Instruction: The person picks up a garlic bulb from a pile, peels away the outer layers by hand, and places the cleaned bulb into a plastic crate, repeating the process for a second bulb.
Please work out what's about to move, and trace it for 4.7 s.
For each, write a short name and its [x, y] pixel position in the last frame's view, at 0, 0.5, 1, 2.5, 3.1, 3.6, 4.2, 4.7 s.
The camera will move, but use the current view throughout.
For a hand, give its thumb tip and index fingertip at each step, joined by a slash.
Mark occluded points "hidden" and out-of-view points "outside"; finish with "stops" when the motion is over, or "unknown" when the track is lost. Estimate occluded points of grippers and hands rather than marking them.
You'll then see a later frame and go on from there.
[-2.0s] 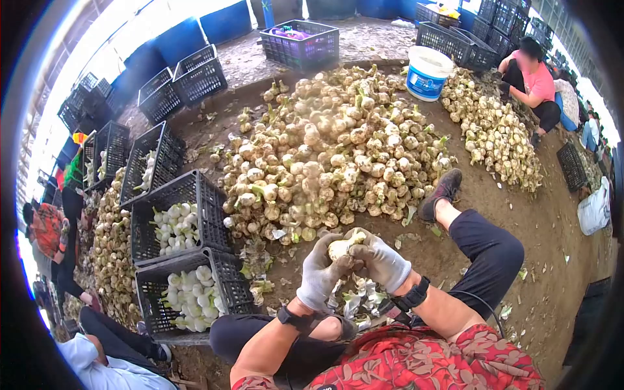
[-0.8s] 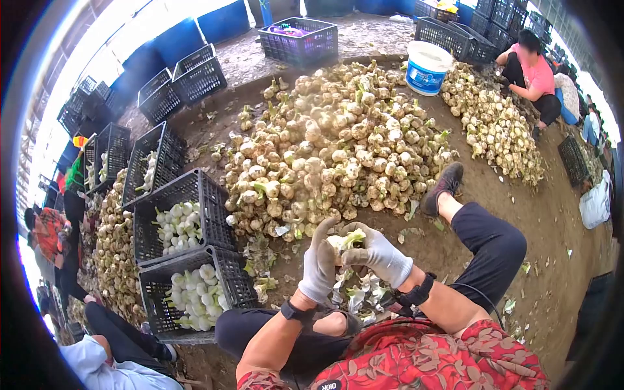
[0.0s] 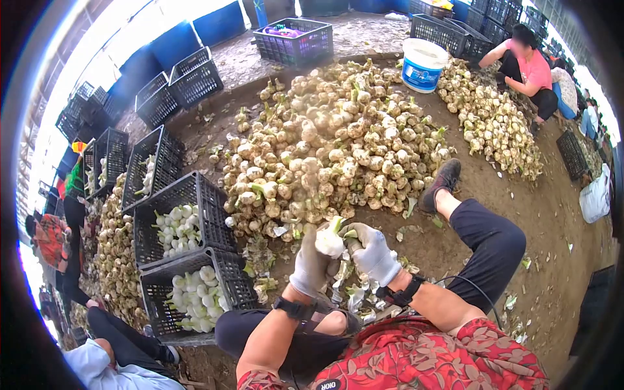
garlic bulb: [330, 243] [336, 241] [360, 262] [367, 279] [359, 273] [368, 288] [364, 280] [374, 265]
left hand: [309, 225]/[337, 224] [320, 240]/[339, 235] [371, 269]/[367, 257] [358, 279]/[362, 262] [360, 284]/[347, 254] [367, 297]/[360, 273] [350, 290]/[349, 282] [341, 282]/[325, 260]
right hand: [347, 239]/[343, 233] [382, 223]/[377, 221] [375, 270]/[369, 258] [379, 276]/[372, 265] [373, 267]/[370, 263] [378, 266]/[370, 251] [367, 293]/[359, 270] [383, 283]/[366, 253]

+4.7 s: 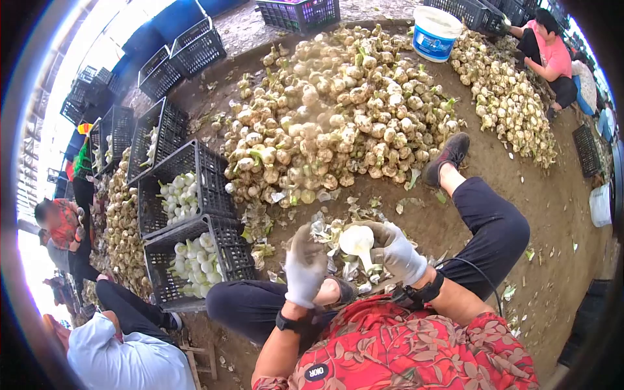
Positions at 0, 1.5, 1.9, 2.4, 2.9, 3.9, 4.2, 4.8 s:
garlic bulb: [357, 241] [345, 236] [323, 237] [275, 236] [202, 214] hidden hidden hidden
garlic bulb: hidden hidden hidden hidden [373, 187] [311, 244] [323, 244] [330, 229]
left hand: [325, 255]/[311, 230] [353, 243]/[334, 226] [305, 234]/[330, 226] [264, 233]/[279, 229] [189, 220]/[201, 211] [315, 248]/[309, 232] [342, 250]/[306, 231] [318, 223]/[351, 227]
right hand: [364, 261]/[350, 227] [363, 232]/[363, 226] [357, 228]/[355, 212] [383, 166]/[392, 159] [376, 180]/[376, 180] [349, 244]/[331, 231] [343, 238]/[334, 227] [352, 236]/[344, 234]

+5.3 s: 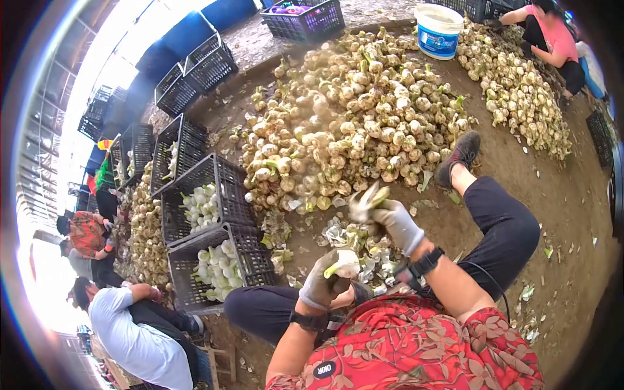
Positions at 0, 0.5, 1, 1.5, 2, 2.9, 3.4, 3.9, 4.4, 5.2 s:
garlic bulb: [346, 264] [337, 267] [330, 256] [331, 269] [328, 260] [300, 203] [304, 209] [314, 189] [192, 180] hidden
left hand: [331, 250]/[347, 255] [324, 254]/[345, 259] [320, 247]/[335, 247] [342, 271]/[329, 237] [321, 245]/[335, 255] [305, 212]/[310, 209] [314, 212]/[317, 213] [349, 246]/[348, 247] [343, 240]/[345, 235] [343, 226]/[331, 199]
right hand: [371, 212]/[363, 212] [349, 260]/[348, 255] [346, 254]/[343, 246] [344, 253]/[343, 246] [347, 249]/[325, 230] [328, 217]/[312, 207] [329, 224]/[311, 215] [344, 183]/[339, 181] [258, 162]/[266, 151] [344, 198]/[345, 202]

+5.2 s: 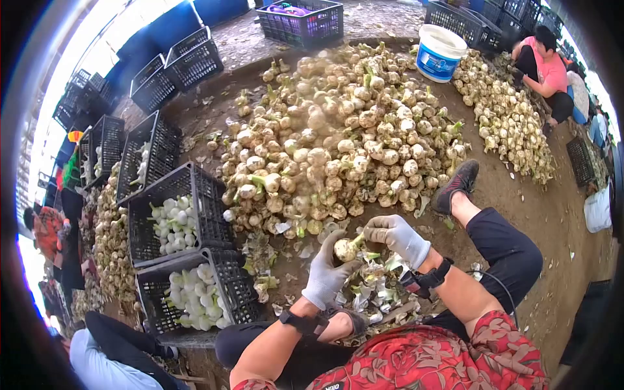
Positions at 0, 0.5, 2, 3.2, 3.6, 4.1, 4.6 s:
garlic bulb: [345, 250] [321, 264] [344, 279] [339, 280] [314, 246] [172, 211] hidden
left hand: [357, 262]/[343, 231] [335, 273]/[320, 247] [326, 252]/[352, 271] [335, 251]/[349, 259] [348, 263]/[355, 273] [346, 270]/[342, 261] [352, 264]/[345, 255]
right hand: [364, 233]/[362, 236] [352, 259]/[338, 247] [370, 262]/[360, 262] [344, 290]/[332, 270] [338, 228]/[332, 225] [236, 203]/[242, 181] [389, 193]/[390, 184]

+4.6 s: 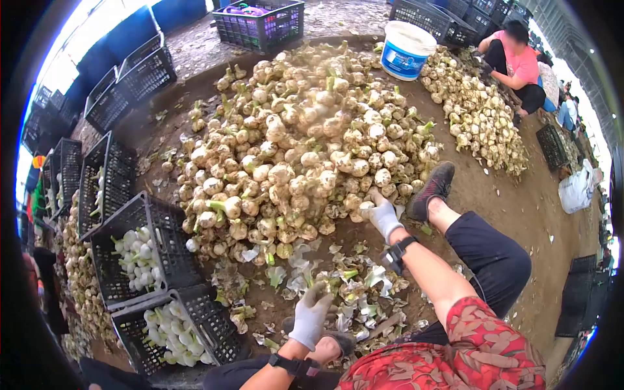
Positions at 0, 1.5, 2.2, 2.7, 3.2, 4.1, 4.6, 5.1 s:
garlic bulb: [367, 210] [328, 305] [329, 297] hidden [412, 184] [284, 240] [374, 318] [324, 275]
left hand: [332, 295]/[322, 284] [343, 311]/[322, 293] [317, 306]/[332, 290] unknown
right hand: [363, 210]/[363, 199] [344, 292]/[333, 286] [352, 287]/[342, 269] unknown

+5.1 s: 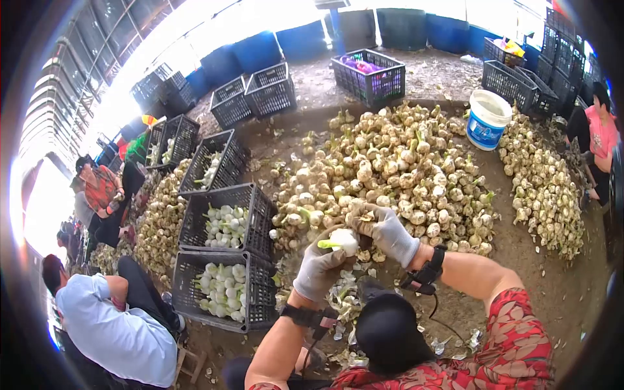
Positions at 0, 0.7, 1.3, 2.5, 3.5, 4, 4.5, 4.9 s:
garlic bulb: [343, 242] [350, 246] [356, 260] [352, 261] [359, 260] stops
left hand: [344, 253]/[343, 228] [354, 250]/[353, 246] [356, 257]/[359, 250] [356, 268]/[349, 256] [364, 263]/[356, 256] stops
right hand: [350, 224]/[349, 223] [354, 243]/[355, 239] [379, 244]/[379, 240] [359, 259]/[357, 253] [364, 257]/[364, 258] [363, 261]/[364, 249] [372, 255]/[365, 253] [370, 251]/[365, 252]

